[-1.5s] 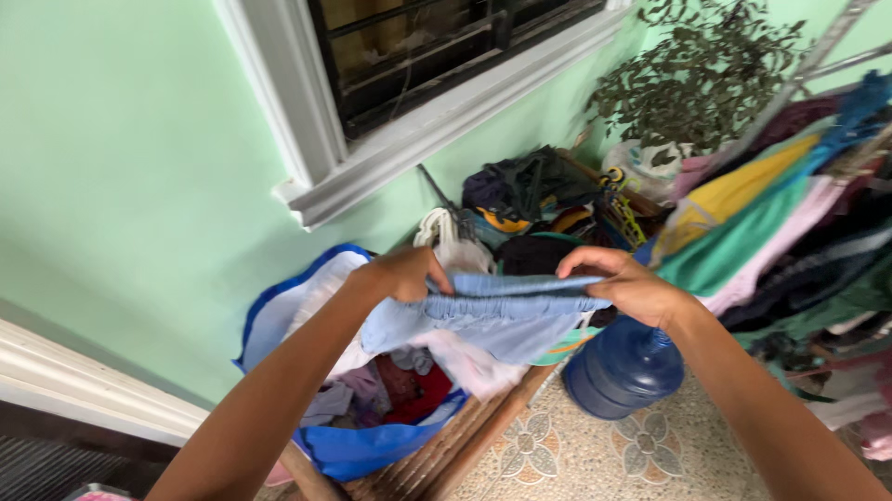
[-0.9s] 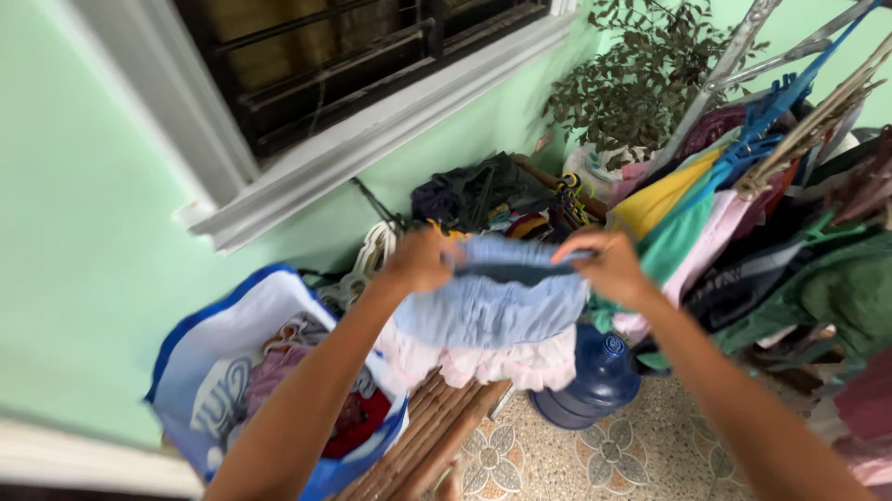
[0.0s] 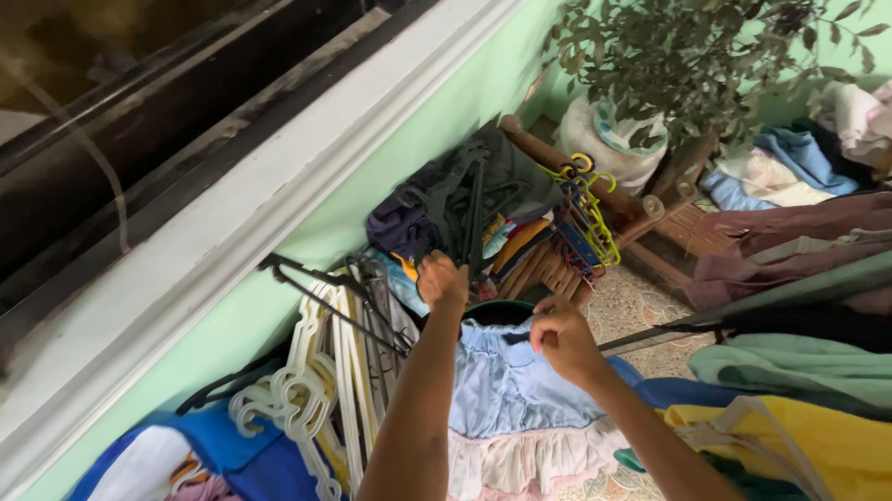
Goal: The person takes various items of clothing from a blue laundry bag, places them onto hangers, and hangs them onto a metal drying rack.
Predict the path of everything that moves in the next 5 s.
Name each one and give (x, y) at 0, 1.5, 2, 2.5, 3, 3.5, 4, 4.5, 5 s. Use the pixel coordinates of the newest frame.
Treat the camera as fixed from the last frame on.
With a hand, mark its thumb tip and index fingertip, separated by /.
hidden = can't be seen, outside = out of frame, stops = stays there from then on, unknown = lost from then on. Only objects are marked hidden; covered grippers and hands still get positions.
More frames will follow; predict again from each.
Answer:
light blue skirt with pink ruffles: (519, 404) outside outside outside outside outside outside outside outside
black plastic hanger: (474, 223) outside outside outside outside outside outside hidden outside
left hand: (462, 267)/(441, 261) outside outside outside outside unknown
right hand: (549, 337)/(537, 343) outside outside outside outside outside outside unknown

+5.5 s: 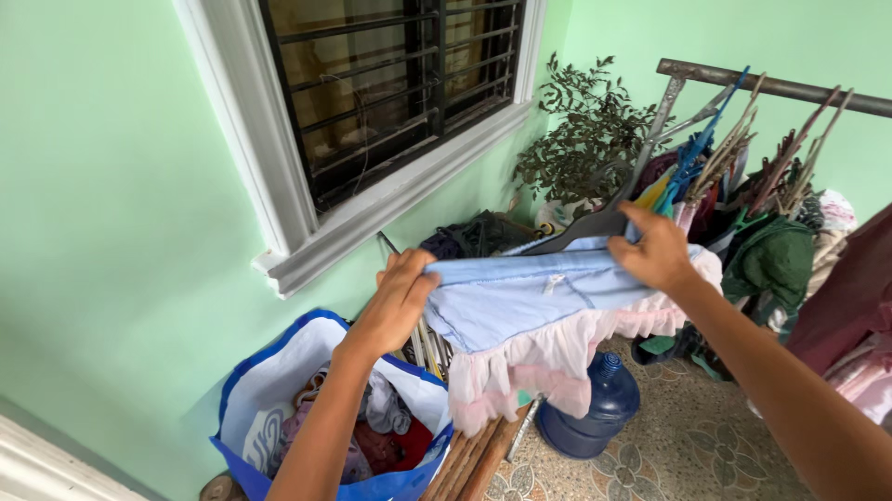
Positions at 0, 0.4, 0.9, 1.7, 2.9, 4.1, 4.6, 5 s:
light blue skirt with pink ruffles: (544, 313) (516, 299) (536, 371) (457, 332) (452, 301) (547, 323) (724, 376) outside
black plastic hanger: (592, 227) (531, 215) (553, 271) (481, 242) (468, 208) (565, 212) (780, 270) outside
left hand: (436, 275)/(438, 272) (492, 242)/(474, 218) (559, 300)/(545, 303) (478, 244)/(469, 264) (457, 191)/(434, 232) (472, 233)/(473, 210) (643, 241)/(649, 236) outside
right hand: (614, 241)/(621, 206) (580, 209)/(579, 216) (568, 274)/(563, 270) (536, 290)/(530, 251) (605, 269)/(603, 234) (634, 263)/(635, 247) (862, 337)/(860, 321) outside

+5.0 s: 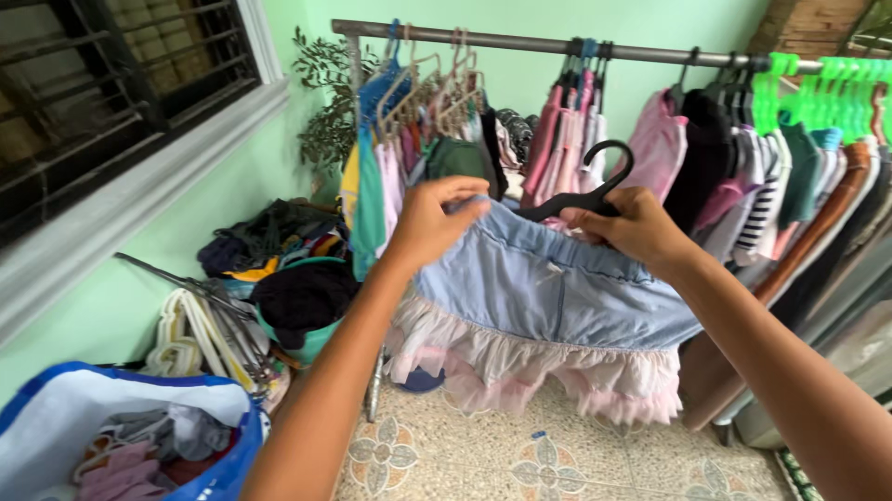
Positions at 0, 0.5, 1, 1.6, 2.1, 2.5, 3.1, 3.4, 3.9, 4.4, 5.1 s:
light blue skirt with pink ruffles: (544, 306) (656, 305) (662, 314) (673, 319) (645, 289) (636, 256) (657, 206) (660, 209) (602, 224) (624, 182) (648, 150)
black plastic hanger: (574, 205) (685, 203) (714, 223) (722, 222) (698, 204) (680, 183) (695, 119) (687, 128) (627, 145) (643, 99) (649, 74)
pink trousers on a hanger: (655, 153) (655, 153) (655, 153) (655, 153) (655, 153) (655, 153) (655, 153) (655, 153) (623, 198) (662, 191) (630, 204)
bunch of dark clothes on black hangers: (711, 160) (711, 160) (711, 160) (711, 160) (711, 160) (711, 160) (707, 199) (700, 204) (708, 198) (733, 182) (714, 179)
left hand: (481, 211)/(478, 185) (504, 210)/(499, 207) (553, 216)/(554, 209) (609, 207)/(606, 199) (661, 218)/(670, 198) (659, 191)/(665, 171) (648, 155)/(631, 147) (643, 163)/(629, 163) (593, 176)/(577, 161) (617, 116)/(616, 115) (629, 101)/(624, 101)
right hand: (569, 214)/(579, 224) (678, 216)/(684, 236) (701, 235)/(701, 247) (701, 239)/(718, 254) (734, 247)/(724, 232) (709, 192)/(701, 178) (713, 121)/(711, 91) (694, 121)/(692, 102) (614, 120)/(630, 92) (706, 93)/(707, 77) (703, 53)/(723, 66)

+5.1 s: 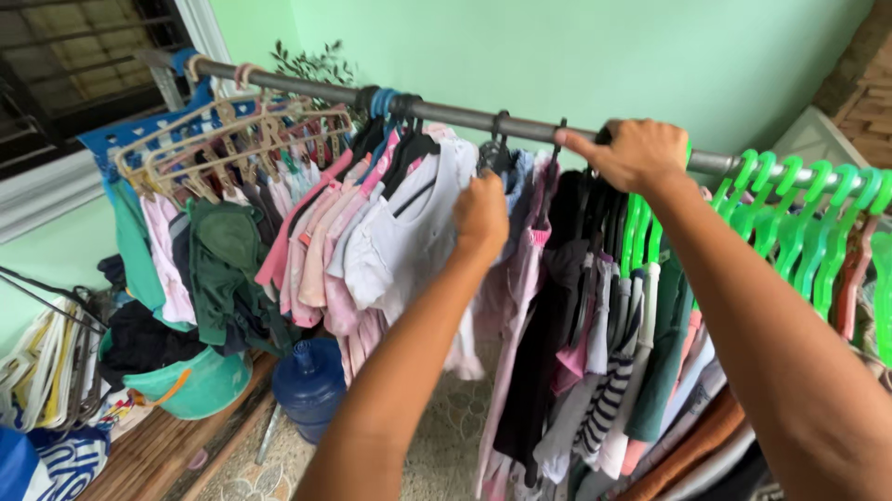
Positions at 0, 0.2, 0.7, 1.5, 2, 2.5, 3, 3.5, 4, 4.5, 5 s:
light blue skirt with pink ruffles: (505, 257) (505, 288) (450, 336) stops
black plastic hanger: (498, 160) (519, 170) (478, 186) hidden hidden hidden hidden hidden hidden hidden hidden
coral sleeveless dress: hidden hidden hidden hidden outside outside outside (64, 490) outside outside outside
bunch of dark clothes on black hangers: (571, 320) (561, 323) (520, 349) hidden hidden hidden hidden hidden hidden hidden hidden
left hand: (488, 189)/(487, 188) (510, 203)/(500, 185) (309, 256)/(307, 247) outside outside outside outside (63, 495)/(68, 486) outside outside outside
right hand: (559, 143)/(613, 161) (563, 145)/(621, 158) (382, 212)/(375, 206) outside outside (4, 465)/(4, 475) (11, 492)/(15, 495) (27, 500)/outside outside outside outside

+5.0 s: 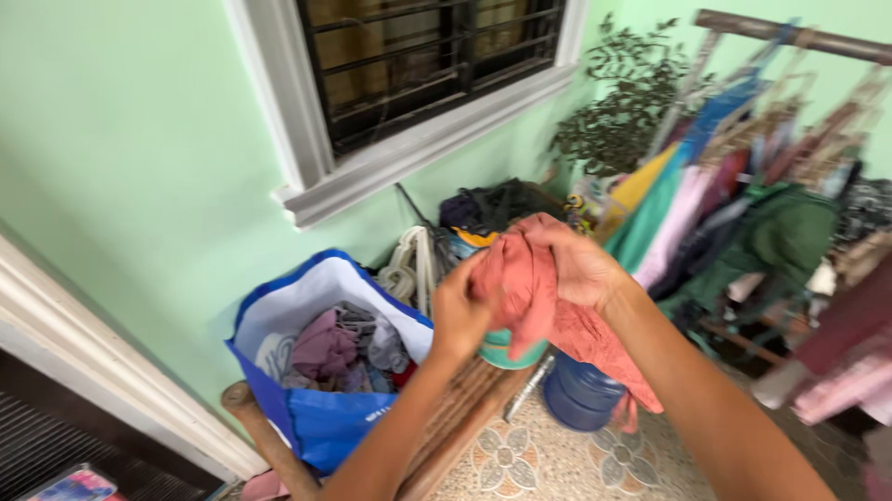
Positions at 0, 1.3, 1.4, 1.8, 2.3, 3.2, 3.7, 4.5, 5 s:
coral sleeveless dress: (537, 292) (531, 314) (537, 318) (541, 304) (545, 332) (506, 312) (505, 288) (547, 290) (567, 366)
left hand: (502, 286)/(487, 246) (568, 225)/(534, 183) (567, 231)/(543, 198) (545, 235)/(543, 209) (534, 222)/(538, 204) (382, 232)/(390, 233) (536, 305)/(538, 299) (540, 262)/(546, 254) (493, 245)/(508, 241)
right hand: (534, 231)/(521, 220) (578, 222)/(572, 212) (593, 216)/(585, 212) (611, 241)/(605, 240) (571, 256)/(555, 264) (672, 289)/(654, 289) (554, 161)/(536, 176) (811, 154)/(772, 156) (829, 371)/(789, 364)

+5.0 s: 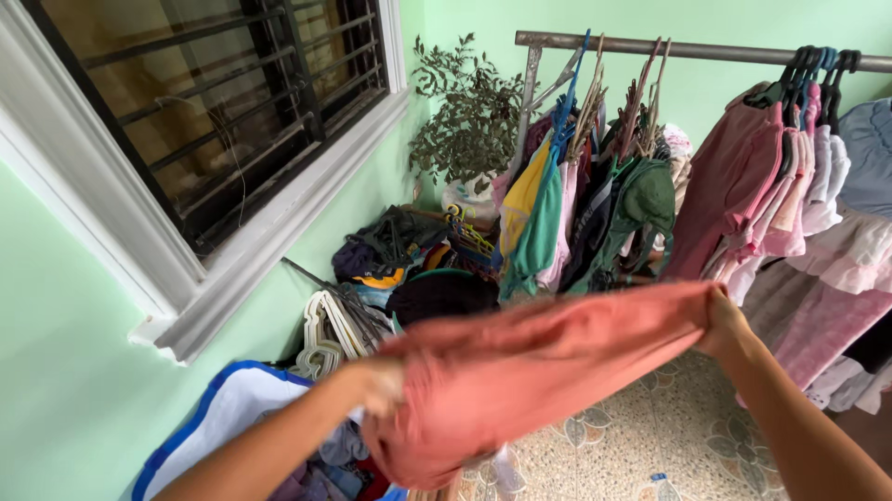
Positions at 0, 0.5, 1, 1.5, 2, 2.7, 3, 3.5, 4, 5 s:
coral sleeveless dress: (537, 369) (515, 333) (524, 372) (596, 322) (619, 361) (547, 353) (540, 311) (565, 317) (542, 356) (589, 376)
left hand: (435, 291)/(444, 280) (310, 233)/(303, 243) (543, 197)/(532, 204) (536, 300)/(542, 260) (576, 189)/(588, 183) (483, 197)/(491, 169) (464, 203)/(468, 173) (459, 219)/(464, 198) (415, 246)/(436, 255) (475, 282)/(486, 294)
right hand: (710, 282)/(682, 287) (764, 320)/(762, 331) (596, 269)/(593, 242) (637, 206)/(608, 201) (603, 280)/(590, 266) (555, 294)/(540, 298) (558, 245)/(545, 248) (586, 271)/(581, 274) (649, 207)/(622, 217) (642, 241)/(615, 246)

